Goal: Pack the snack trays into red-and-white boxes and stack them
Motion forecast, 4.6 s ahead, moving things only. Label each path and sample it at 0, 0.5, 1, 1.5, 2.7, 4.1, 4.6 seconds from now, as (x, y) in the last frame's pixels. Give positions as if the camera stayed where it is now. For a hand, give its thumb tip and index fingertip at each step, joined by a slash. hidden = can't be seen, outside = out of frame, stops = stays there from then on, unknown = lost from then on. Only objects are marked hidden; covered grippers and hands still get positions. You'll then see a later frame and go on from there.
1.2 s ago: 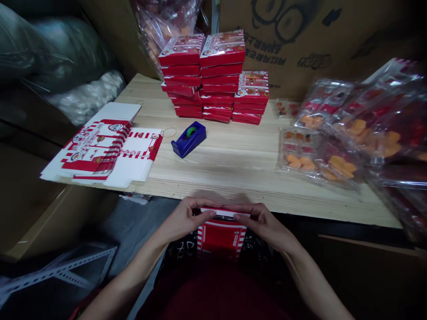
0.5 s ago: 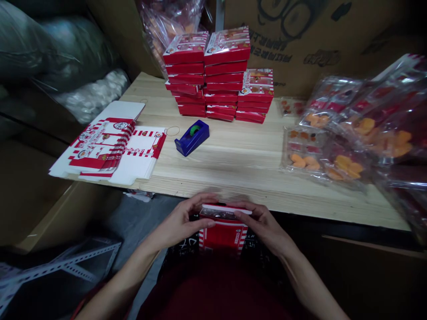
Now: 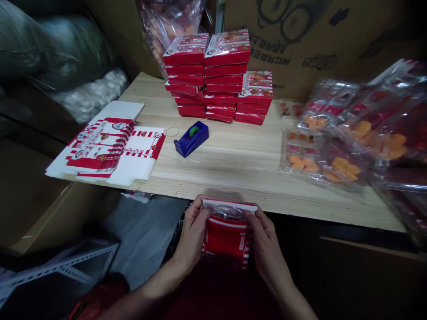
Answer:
red-and-white snack box: (227, 234) (225, 243) stops
left hand: (214, 209)/(217, 207) (215, 219)/(218, 216) (225, 220)/(225, 212) (215, 215)/(222, 207) (221, 218)/(229, 213) (231, 222)/(230, 225) (227, 228)/(235, 222)
right hand: (245, 209)/(238, 202) (239, 218)/(238, 222) (242, 221)/(244, 217) (252, 212)/(242, 213) (240, 219)/(232, 214) (237, 230)/(230, 216) (245, 230)/(234, 221)

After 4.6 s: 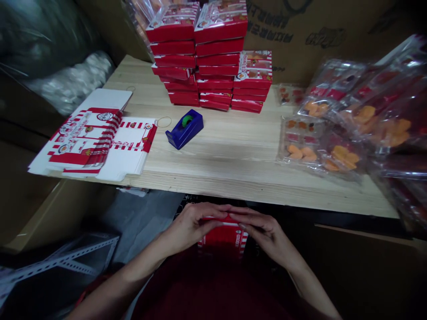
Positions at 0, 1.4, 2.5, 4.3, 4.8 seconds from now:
red-and-white snack box: (222, 237) (274, 167) (243, 162) (263, 49) (258, 60)
left hand: (222, 222)/(231, 217) (179, 129)/(173, 132) (247, 157)/(231, 133) unknown
right hand: (241, 224)/(230, 215) (305, 176)/(312, 161) (257, 165)/(252, 160) (265, 63)/(252, 57) (259, 100)/(256, 84)

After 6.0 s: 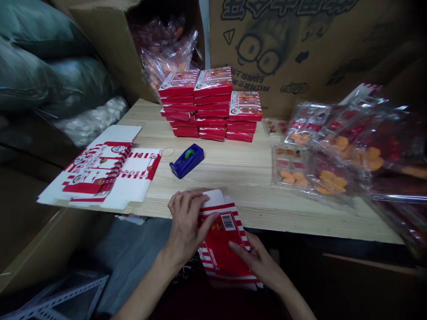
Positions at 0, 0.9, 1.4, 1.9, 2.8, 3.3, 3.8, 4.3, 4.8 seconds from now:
red-and-white snack box: (223, 240) (231, 241) (228, 240) (224, 237) (224, 261) (227, 264) (229, 261) (232, 265) (230, 259)
left hand: (212, 212)/(210, 199) (217, 242)/(216, 221) (220, 242)/(223, 253) (215, 239)/(215, 230) (204, 221)/(209, 222) (212, 216)/(210, 203) (214, 226)/(222, 221) (222, 224)/(229, 218) (222, 221)/(229, 216)
right hand: (231, 240)/(222, 227) (251, 224)/(235, 221) (241, 235)/(234, 225) (243, 233)/(236, 216) (244, 232)/(241, 224) (248, 222)/(243, 202) (248, 227)/(242, 225) (240, 229)/(232, 220) (236, 222)/(232, 218)

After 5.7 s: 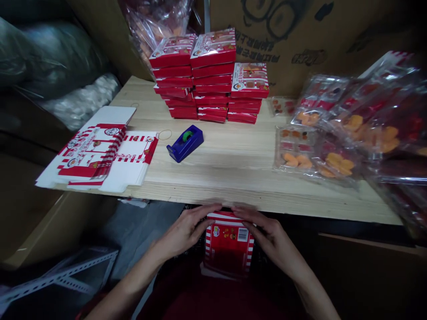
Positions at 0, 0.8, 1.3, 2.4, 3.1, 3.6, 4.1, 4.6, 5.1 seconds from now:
red-and-white snack box: (229, 244) (227, 246) (227, 245) (236, 192) (228, 210) (219, 178) (218, 173) (221, 154) (213, 173)
clear-wrapped snack tray: (295, 149) (295, 149) (295, 149) (295, 149) (295, 149) (295, 149) (331, 137) (239, 175) (131, 203)
left hand: (213, 222)/(225, 205) (211, 216)/(223, 211) (178, 144)/(174, 148) (242, 192)/(209, 150) (220, 188)/(215, 168) (221, 156)/(224, 154) (224, 158)/(224, 149) (223, 174)/(224, 168) (126, 207)/(118, 205)
right hand: (245, 223)/(233, 214) (240, 218)/(233, 213) (242, 223)/(235, 219) (260, 209)/(254, 197) (262, 203)/(252, 185) (272, 174)/(270, 161) (341, 152)/(328, 150) (294, 162)/(289, 164) (218, 191)/(196, 160)

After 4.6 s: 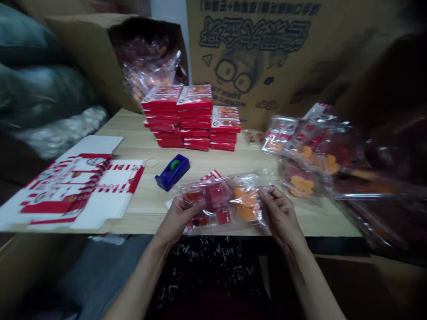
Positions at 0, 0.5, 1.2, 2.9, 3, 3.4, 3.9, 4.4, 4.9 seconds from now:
red-and-white snack box: (204, 184) (198, 201) (210, 213) (205, 274) (204, 277) (204, 285) (208, 277) (213, 278) (213, 278)
clear-wrapped snack tray: (222, 202) (110, 243) (156, 238) (208, 249) (205, 254) (205, 259) (210, 252) (214, 252) (216, 247)
left hand: (206, 203)/(207, 196) (103, 248)/(93, 246) (153, 235)/(156, 234) (179, 239)/(198, 234) unknown
right hand: (263, 189)/(260, 191) (204, 219)/(182, 189) (209, 234)/(190, 196) unknown

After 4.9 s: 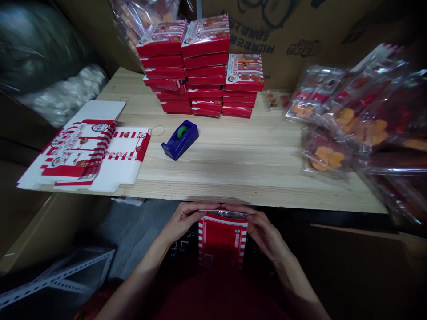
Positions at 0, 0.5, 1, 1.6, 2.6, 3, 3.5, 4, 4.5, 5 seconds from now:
red-and-white snack box: (222, 239) (226, 235) (228, 236) (225, 250) (221, 250) (224, 239) (227, 244) (254, 209) (239, 177) (242, 174)
left hand: (208, 212)/(216, 208) (215, 208)/(222, 207) (218, 213)/(226, 204) (218, 213)/(225, 211) (207, 229)/(219, 216) (178, 161)/(178, 150) (172, 139)/(168, 144) unknown
right hand: (243, 216)/(231, 209) (240, 210)/(231, 207) (236, 214)/(229, 207) (231, 215)/(223, 211) (231, 232)/(218, 214) (230, 223)/(223, 215) (233, 227)/(226, 216) (275, 202)/(273, 188) (248, 185)/(251, 159) (255, 182)/(245, 159)

